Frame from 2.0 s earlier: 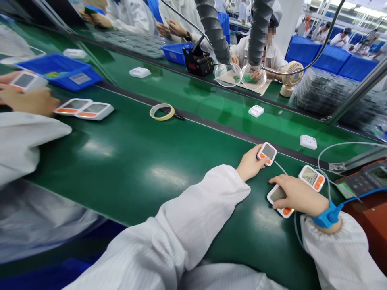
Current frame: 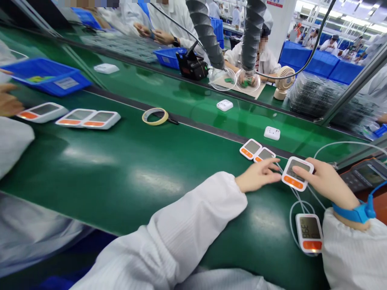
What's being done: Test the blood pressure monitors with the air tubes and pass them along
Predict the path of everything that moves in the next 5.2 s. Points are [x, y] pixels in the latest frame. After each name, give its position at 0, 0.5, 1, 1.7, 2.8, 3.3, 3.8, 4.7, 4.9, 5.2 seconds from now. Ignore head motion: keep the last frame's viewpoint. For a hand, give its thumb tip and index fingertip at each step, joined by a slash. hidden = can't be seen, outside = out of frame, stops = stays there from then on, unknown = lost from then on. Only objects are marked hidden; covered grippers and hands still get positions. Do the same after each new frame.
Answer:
white and orange blood pressure monitor: [297, 173] [279, 176] [237, 135] [235, 143] [235, 143] [235, 143] [235, 143] [235, 143] [235, 143] [238, 143]
white and orange blood pressure monitor: [310, 234] [310, 234] [310, 234] [301, 217] [282, 187] [282, 185] [280, 180] [217, 130] [216, 135] [224, 136]
branching translucent air tubes: [298, 197] [301, 194] [294, 186] [294, 186] [294, 186] [294, 186] [294, 186] [278, 171] [288, 187] [294, 161]
left hand: [279, 174]/[280, 162] [283, 186]/[282, 179] [240, 144]/[237, 132] [287, 197]/[291, 182] [284, 196]/[285, 175] [284, 197]/[285, 179] [281, 189]/[284, 175] [223, 135]/[216, 121] [217, 134]/[213, 126] [240, 151]/[234, 134]
right hand: [293, 168]/[302, 176] [291, 177]/[285, 175] [306, 195]/[309, 182] [295, 205]/[299, 210] unknown

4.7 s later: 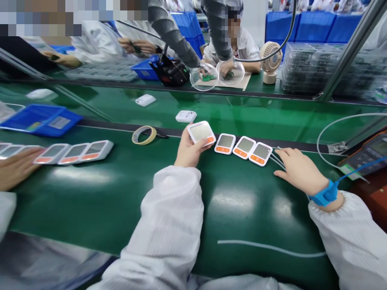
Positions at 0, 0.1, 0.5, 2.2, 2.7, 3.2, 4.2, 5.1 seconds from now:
white and orange blood pressure monitor: [225, 143] [225, 143] [229, 143] [265, 148] stops
white and orange blood pressure monitor: [201, 135] [205, 139] [212, 138] [246, 142] [247, 143] stops
branching translucent air tubes: [279, 163] [294, 177] [297, 148] [310, 189] stops
left hand: [211, 138]/[200, 124] [206, 138]/[201, 130] [235, 150]/[225, 133] [269, 157]/[259, 140] unknown
right hand: [277, 172]/[276, 153] [285, 166]/[284, 147] [278, 164]/[277, 151] unknown

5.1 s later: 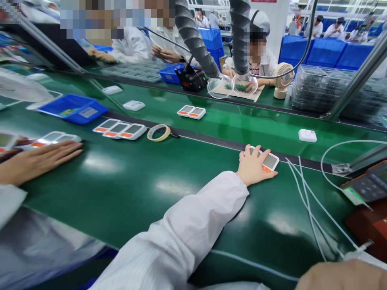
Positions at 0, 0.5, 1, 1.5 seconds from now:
white and orange blood pressure monitor: [270, 162] [270, 162] [266, 146] [254, 123]
white and orange blood pressure monitor: [254, 155] [254, 154] [250, 140] [241, 122]
left hand: [275, 175]/[269, 151] [277, 174]/[270, 150] [270, 157]/[265, 138] [262, 134]/[255, 125]

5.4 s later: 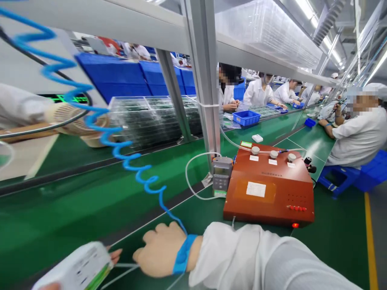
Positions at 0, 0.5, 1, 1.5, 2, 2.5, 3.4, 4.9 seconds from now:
white and orange blood pressure monitor: hidden hidden hidden [115, 275] [123, 273] [121, 276] [120, 279] [122, 279]
branching translucent air tubes: [124, 270] [131, 289] outside [173, 268] [181, 289] [183, 287] outside outside

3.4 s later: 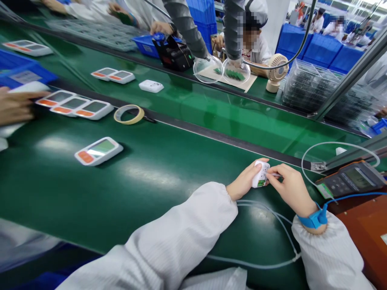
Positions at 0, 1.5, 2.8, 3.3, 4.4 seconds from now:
white and orange blood pressure monitor: [261, 174] [261, 175] [267, 167] stops
left hand: [263, 164]/[269, 161] [262, 164]/[269, 163] [269, 175]/[266, 156] [272, 181]/[270, 160] [272, 180]/[270, 160]
right hand: [269, 175]/[267, 176] [268, 175]/[265, 179] [271, 172]/[271, 158] stops

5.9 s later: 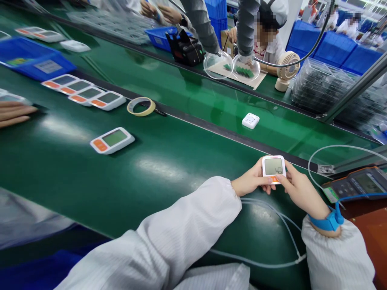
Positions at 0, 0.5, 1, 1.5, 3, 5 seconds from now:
white and orange blood pressure monitor: [274, 169] [288, 166] [292, 165] stops
white and orange blood pressure monitor: [112, 140] [112, 140] [112, 140] [112, 140] [110, 143] [324, 194]
branching translucent air tubes: [284, 222] [284, 222] [284, 222] [284, 222] [269, 226] [255, 226]
left hand: [278, 181]/[276, 161] [267, 190]/[265, 185] [255, 199]/[257, 197] [255, 198]/[256, 195] [156, 145]/[136, 133] [321, 206]/[325, 184]
right hand: [277, 175]/[275, 160] [292, 169]/[297, 158] [276, 180]/[274, 169] [268, 191]/[260, 184] [253, 198]/[250, 198] [260, 215]/[254, 219]

